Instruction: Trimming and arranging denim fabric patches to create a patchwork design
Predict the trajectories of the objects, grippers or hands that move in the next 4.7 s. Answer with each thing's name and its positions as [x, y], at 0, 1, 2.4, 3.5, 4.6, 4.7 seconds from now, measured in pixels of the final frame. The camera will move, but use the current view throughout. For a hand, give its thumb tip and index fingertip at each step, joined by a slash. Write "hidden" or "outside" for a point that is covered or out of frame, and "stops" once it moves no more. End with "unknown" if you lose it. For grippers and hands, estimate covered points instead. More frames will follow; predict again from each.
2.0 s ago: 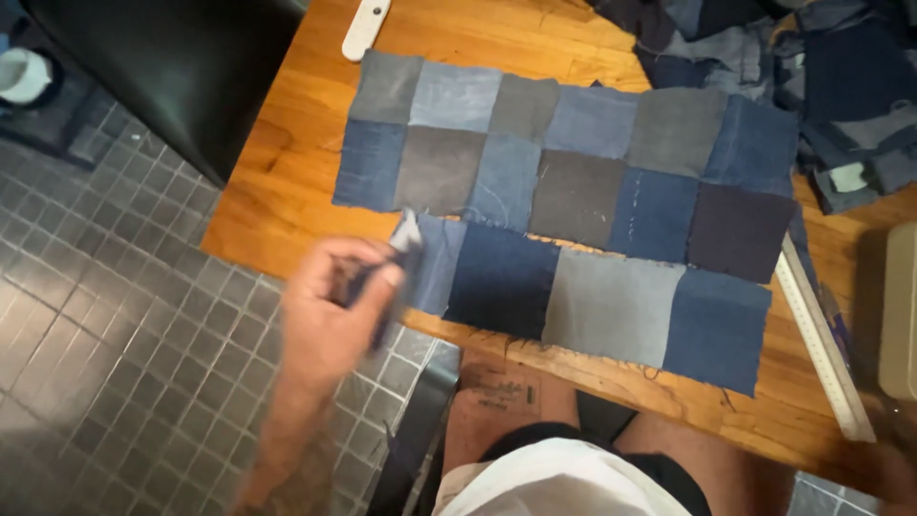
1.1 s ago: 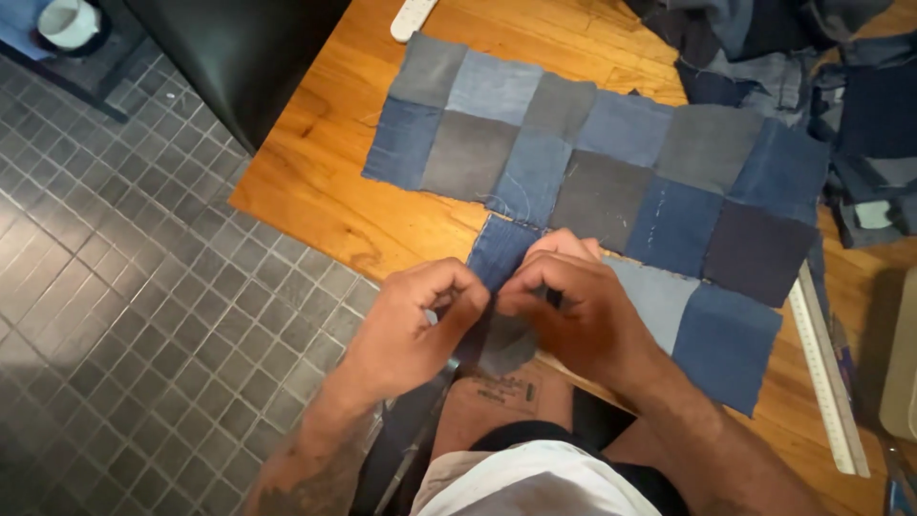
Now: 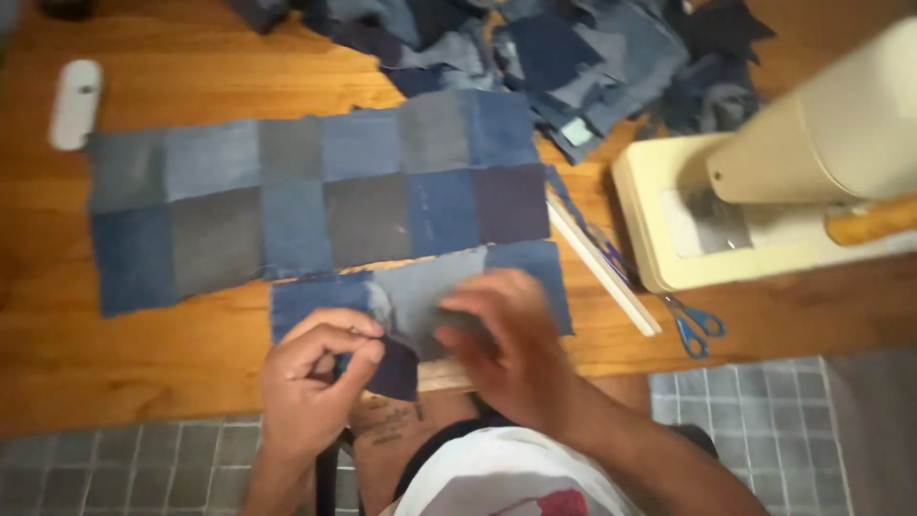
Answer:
small grey and navy denim piece: [387, 351] [410, 338] [342, 302] [331, 266] [346, 269] [348, 268]
purple-handled thread snips: [608, 251] [612, 255] hidden [393, 310] [385, 315] [385, 316]
long white ruler: [599, 261] [570, 237] [564, 253] stops
left hand: [377, 340]/[377, 350] [414, 373]/[416, 374] [357, 333]/[353, 338] [351, 308]/[341, 311] [362, 320]/[366, 316] [367, 318]/[371, 314]
right hand: [454, 327]/[454, 310] [624, 307]/[625, 294] outside/[502, 513] [403, 322]/[400, 306] [384, 332]/[380, 299] [379, 331]/[372, 293]

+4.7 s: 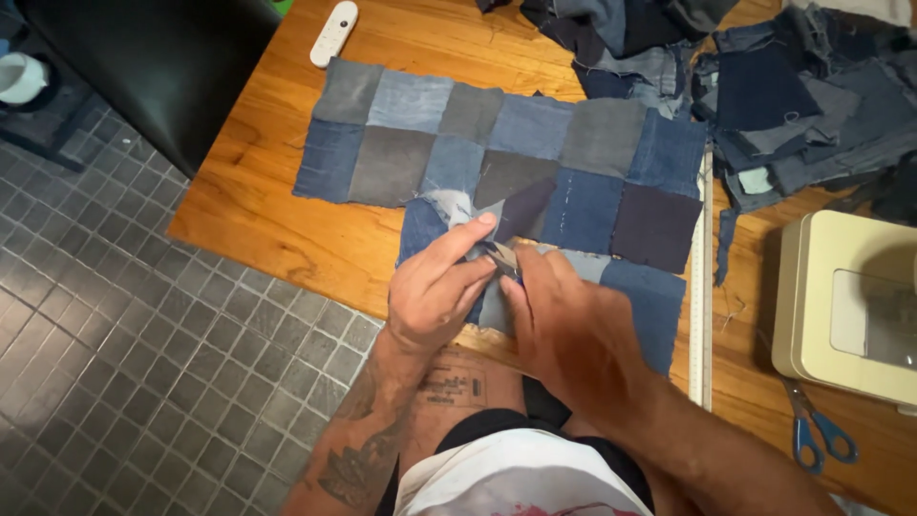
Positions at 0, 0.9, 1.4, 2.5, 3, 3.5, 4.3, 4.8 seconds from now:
small grey and navy denim piece: [497, 215] [497, 218] [499, 216] [510, 263] [515, 270] [497, 290] [496, 296] [511, 304]
purple-handled thread snips: [510, 268] [508, 264] [510, 262] [579, 236] [569, 288] [537, 307] [532, 253] [550, 245]
left hand: [496, 263]/[498, 262] [494, 269]/[493, 266] [495, 267]/[498, 264] [510, 288]/[507, 267] [513, 272]/[500, 270] [499, 286]/[495, 270] [485, 290]/[484, 268] [508, 303]/[499, 301]
right hand: [502, 278]/[506, 245] [512, 278]/[519, 250] [515, 274]/[526, 285] [540, 242]/[561, 283] [527, 290]/[551, 320] [532, 323]/[546, 313] [500, 274]/[505, 271] [513, 254]/[519, 259]

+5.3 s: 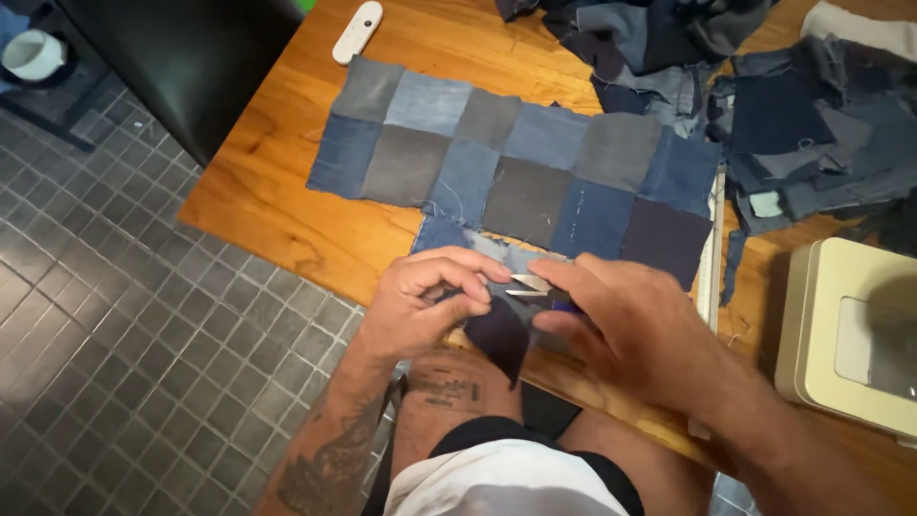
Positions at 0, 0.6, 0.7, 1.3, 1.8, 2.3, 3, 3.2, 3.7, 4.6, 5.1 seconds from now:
purple-handled thread snips: [547, 295] [517, 293] [518, 294] hidden hidden hidden hidden hidden hidden hidden hidden
left hand: [492, 300]/[485, 299] [492, 305]/[482, 303] [493, 306]/[483, 304] [499, 306]/[488, 305] [492, 310]/[485, 310] [494, 315]/[488, 313] [494, 320]/[489, 316] [493, 320]/[487, 317] [494, 324]/[486, 322] [488, 345]/[484, 344] [481, 345]/[481, 340]
right hand: [541, 320]/[536, 272] [558, 296]/[525, 276] [556, 298]/[525, 279] [538, 303]/[524, 282] [544, 299]/[529, 278] [543, 306]/[525, 280] [545, 311]/[522, 285] [538, 314]/[526, 290] [541, 313]/[522, 290] [537, 313]/[534, 299] [535, 315]/[523, 298]

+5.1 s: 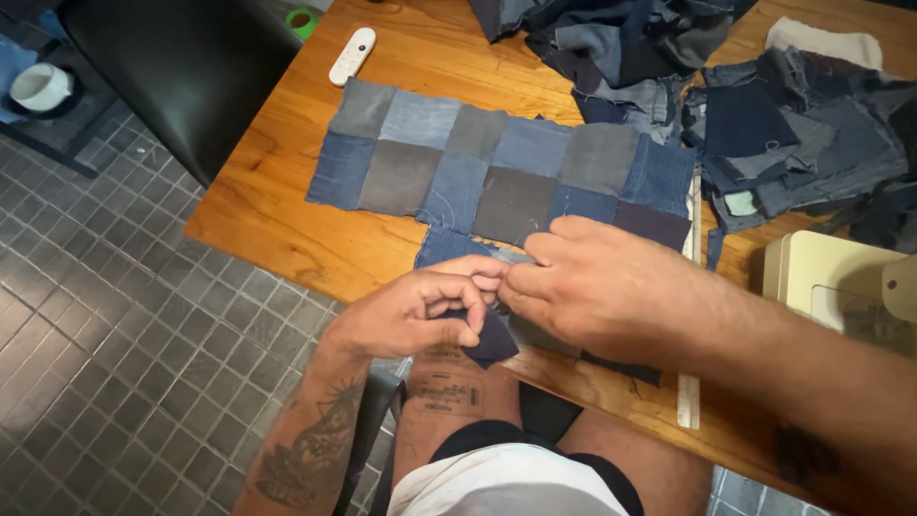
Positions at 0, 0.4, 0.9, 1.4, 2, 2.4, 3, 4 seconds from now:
small grey and navy denim piece: [497, 321] [497, 320] [478, 295] [493, 290] [509, 313] [514, 277] [528, 252] [534, 252]
purple-handled thread snips: hidden hidden [519, 324] [520, 361] [513, 389] [530, 340] [547, 290] [535, 286]
left hand: [476, 338]/[475, 333] [478, 339]/[477, 335] [448, 318]/[443, 316] [455, 276]/[457, 268] [498, 323]/[521, 322] [505, 291]/[506, 272] [521, 270]/[514, 237] [516, 276]/[526, 239]
right hand: [526, 308]/[514, 293] [520, 303]/[537, 302] [488, 358]/[503, 298] [522, 352]/[506, 309] [514, 353]/[496, 337] [516, 371]/[533, 305] [534, 294]/[547, 268] [531, 291]/[539, 272]

